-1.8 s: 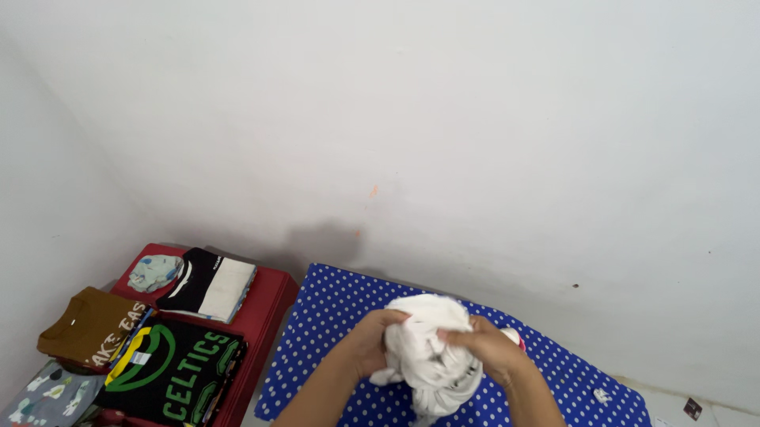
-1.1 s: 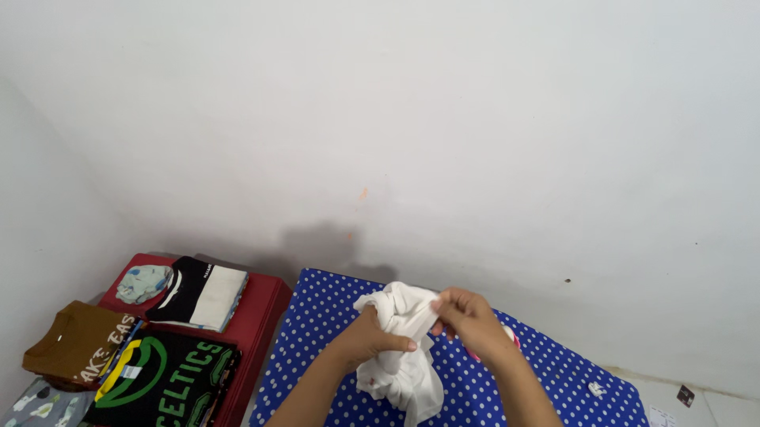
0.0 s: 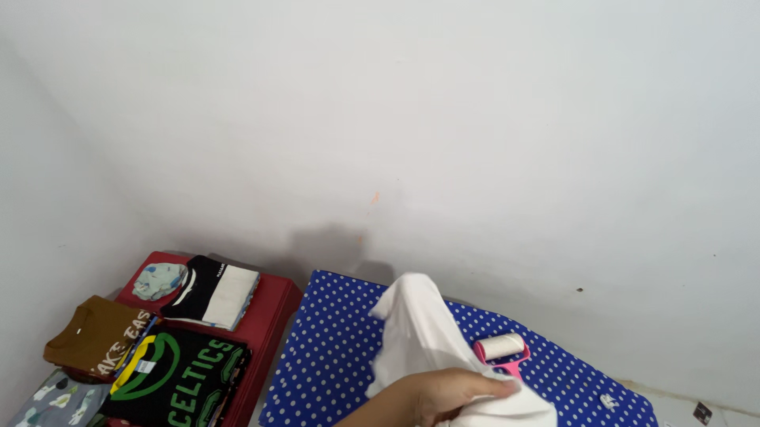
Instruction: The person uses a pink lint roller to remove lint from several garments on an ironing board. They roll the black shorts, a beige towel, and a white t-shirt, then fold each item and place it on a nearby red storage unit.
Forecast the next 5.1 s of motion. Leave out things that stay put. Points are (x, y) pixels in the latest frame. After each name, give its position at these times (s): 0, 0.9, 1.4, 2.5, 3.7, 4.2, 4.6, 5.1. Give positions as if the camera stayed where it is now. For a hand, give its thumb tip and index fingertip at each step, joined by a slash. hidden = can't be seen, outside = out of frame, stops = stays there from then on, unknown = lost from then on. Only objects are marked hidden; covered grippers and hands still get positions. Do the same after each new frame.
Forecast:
white t-shirt with black print: (433, 353) (447, 334) (408, 361) (436, 381) (413, 340) (404, 356) (424, 327) (425, 254)
left hand: (506, 382)/(511, 400) (283, 262)/(296, 260) (316, 357)/(301, 368) (413, 367)/(420, 382) (291, 316)/(297, 325) (282, 335)/(287, 351) (302, 254)/(313, 256) (284, 237)/(294, 240)
right hand: (446, 305)/(441, 299) (628, 320)/(620, 297) (500, 419)/outside (546, 422)/outside (518, 359)/(501, 354) (537, 416)/(542, 426) (572, 309)/(563, 317) (616, 309)/(609, 312)

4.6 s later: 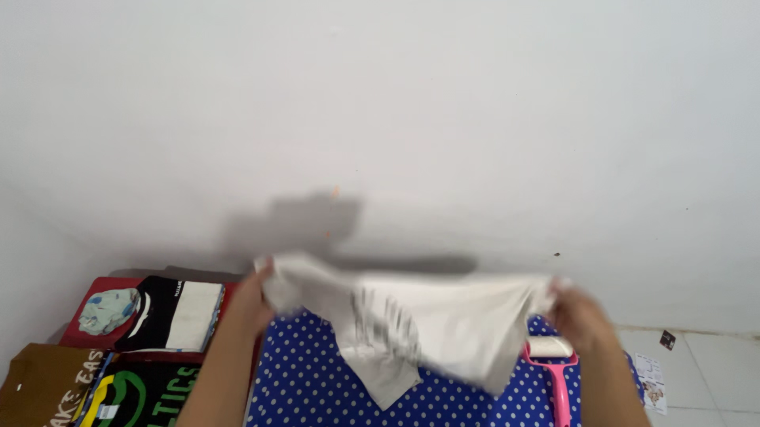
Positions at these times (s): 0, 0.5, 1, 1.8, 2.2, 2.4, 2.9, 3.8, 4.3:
white t-shirt with black print: (410, 323) (404, 245) (397, 328) (386, 367) (382, 367) (375, 372) (369, 355) (355, 356) (351, 362)
pink lint roller: (552, 361) (552, 361) (552, 361) (551, 369) (552, 370) (515, 341) (264, 393) (340, 393) (214, 399)
left hand: (266, 262)/(281, 261) (241, 249)/(254, 248) (255, 345)/(264, 349) (259, 415)/(236, 416) (255, 378)/(246, 387) (243, 378)/(236, 378) (245, 420)/(238, 417) (240, 426)/outside outside
right hand: (559, 282)/(551, 291) (604, 279)/(596, 281) (556, 376)/(555, 383) (556, 401)/(571, 402) (556, 389)/(568, 386) (526, 366)/(535, 354) (347, 395)/(330, 371) (416, 384)/(399, 365) (294, 393)/(273, 374)

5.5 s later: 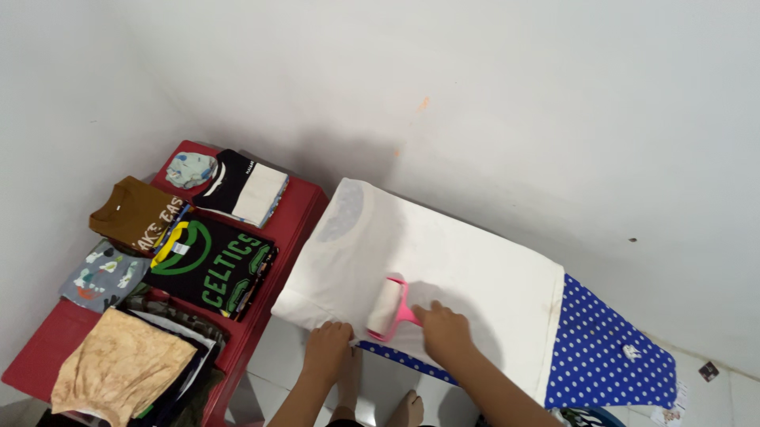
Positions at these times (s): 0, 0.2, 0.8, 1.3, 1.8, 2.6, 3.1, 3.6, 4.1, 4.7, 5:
white t-shirt with black print: (425, 282) (426, 282) (463, 301) (463, 301) (463, 301) (445, 288) (443, 298) (502, 218) (491, 183) (459, 303) (452, 318)
pink lint roller: (394, 310) (452, 338) (479, 351) (580, 408) (603, 359) (613, 355) stops
left hand: (349, 343)/(348, 340) (349, 342)/(349, 339) (404, 378)/(421, 340) (396, 370)/(414, 334) (380, 326)/(382, 309) (300, 279)/(290, 279) (288, 269)/(288, 269) (355, 131)/(351, 124) (357, 116)/(353, 104) (300, 301)/(301, 298) (288, 337)/(283, 336)
right hand: (435, 331)/(415, 310) (491, 357)/(472, 337) (506, 372)/(488, 347) outside/(593, 407) (574, 380)/(594, 376) (531, 398)/(538, 406) (552, 425)/(561, 421) (660, 263)/(644, 256) (644, 245)/(628, 237) (610, 400)/(608, 401) (597, 411)/(609, 415)

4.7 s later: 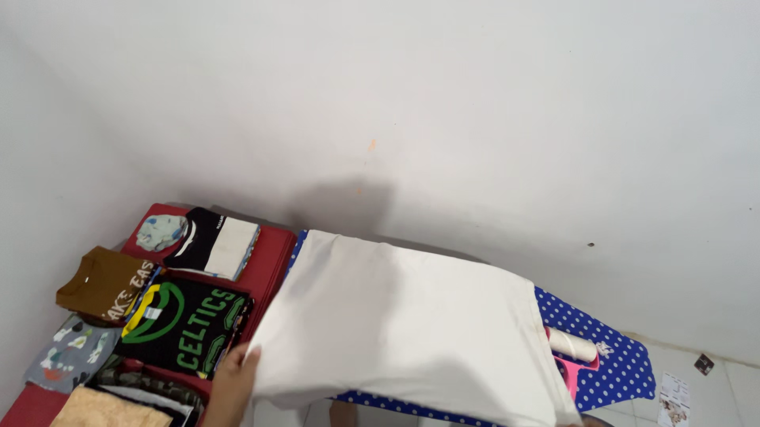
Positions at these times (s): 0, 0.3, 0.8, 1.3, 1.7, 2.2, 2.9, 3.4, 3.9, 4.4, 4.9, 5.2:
white t-shirt with black print: (406, 326) (406, 343) (404, 331) (397, 331) (395, 325) (396, 317) (399, 322) (407, 323) (397, 329) stops
pink lint roller: (571, 358) (571, 358) (566, 356) (544, 321) (399, 327) (294, 310) (311, 320) (395, 328) (543, 350) (467, 308) (571, 341) (566, 338)
left hand: (258, 347)/(261, 344) (252, 387)/(248, 386) (272, 330)/(264, 324) (283, 308)/(276, 310) (291, 304)/(285, 304) (282, 321)/(274, 310) (280, 318)/(276, 315) (276, 318)/(276, 313) (364, 336)/(368, 311) (411, 365)/(409, 319) (406, 364)/(408, 319) (403, 363)/(407, 321)
right hand: (573, 402)/(573, 404) (563, 416)/(577, 418) (539, 382)/(578, 381) (553, 353)/(566, 339) (437, 351)/(429, 329) (336, 321)/(325, 309) (350, 326)/(337, 314) (431, 336)/(418, 323) (580, 360)/(563, 345) (491, 328)/(484, 309) (586, 372)/(595, 354) (562, 367)/(578, 358)

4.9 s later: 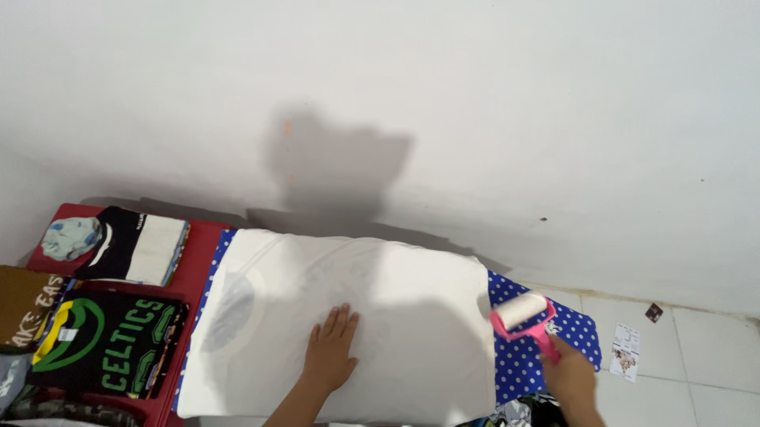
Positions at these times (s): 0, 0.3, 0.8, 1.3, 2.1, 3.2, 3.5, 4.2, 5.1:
white t-shirt with black print: (344, 326) (344, 326) (345, 329) (350, 331) (351, 327) (338, 298) (342, 296) (337, 325) (337, 325)
pink lint roller: (527, 323) (523, 318) (528, 318) (528, 318) (522, 320) (185, 234) (194, 230) (432, 261) (534, 324)
left hand: (354, 362)/(356, 314) (351, 362)/(355, 316) (240, 341)/(217, 318) (222, 327)/(209, 323) (221, 271)/(213, 273) (207, 278)/(209, 267) (220, 273)/(217, 245) (351, 316)/(342, 281) (370, 358)/(375, 313)
right hand: (541, 353)/(550, 333) (519, 347)/(535, 336) (483, 349)/(507, 349) (485, 364)/(489, 367) (519, 340)/(552, 350) (259, 267)/(254, 252) (274, 267)/(268, 254) (499, 298)/(491, 291) (539, 372)/(548, 357)

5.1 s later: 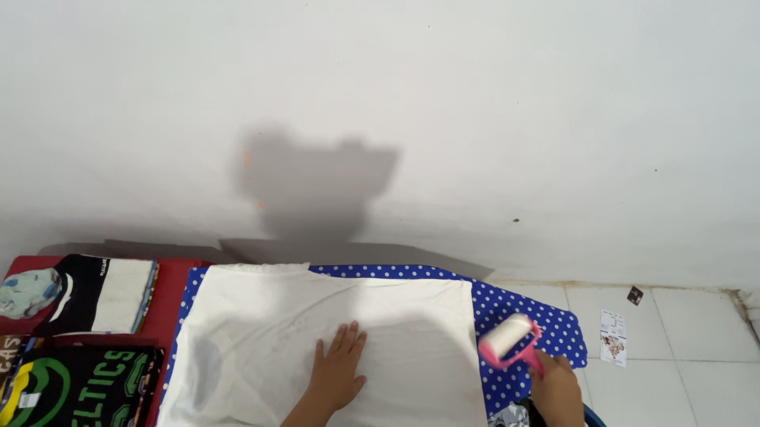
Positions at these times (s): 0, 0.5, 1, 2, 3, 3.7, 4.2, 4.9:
white t-shirt with black print: (327, 350) (327, 350) (334, 353) (331, 326) (329, 344) (328, 350) (326, 323) (328, 325)
pink lint roller: (514, 345) (480, 362) outside stops
left hand: (361, 380)/(362, 332) (302, 384)/(314, 349) outside/(176, 409) (194, 310)/(208, 291) (204, 425)/(198, 424) outside (166, 344)/(170, 338) (170, 372)/(170, 374)
right hand: (531, 368)/(538, 352) (490, 358)/(510, 361) outside/(481, 406) (473, 298)/(469, 287) (476, 395)/(465, 382) (476, 412)/(480, 395) (468, 332)/(472, 324) (475, 347)/(481, 355)

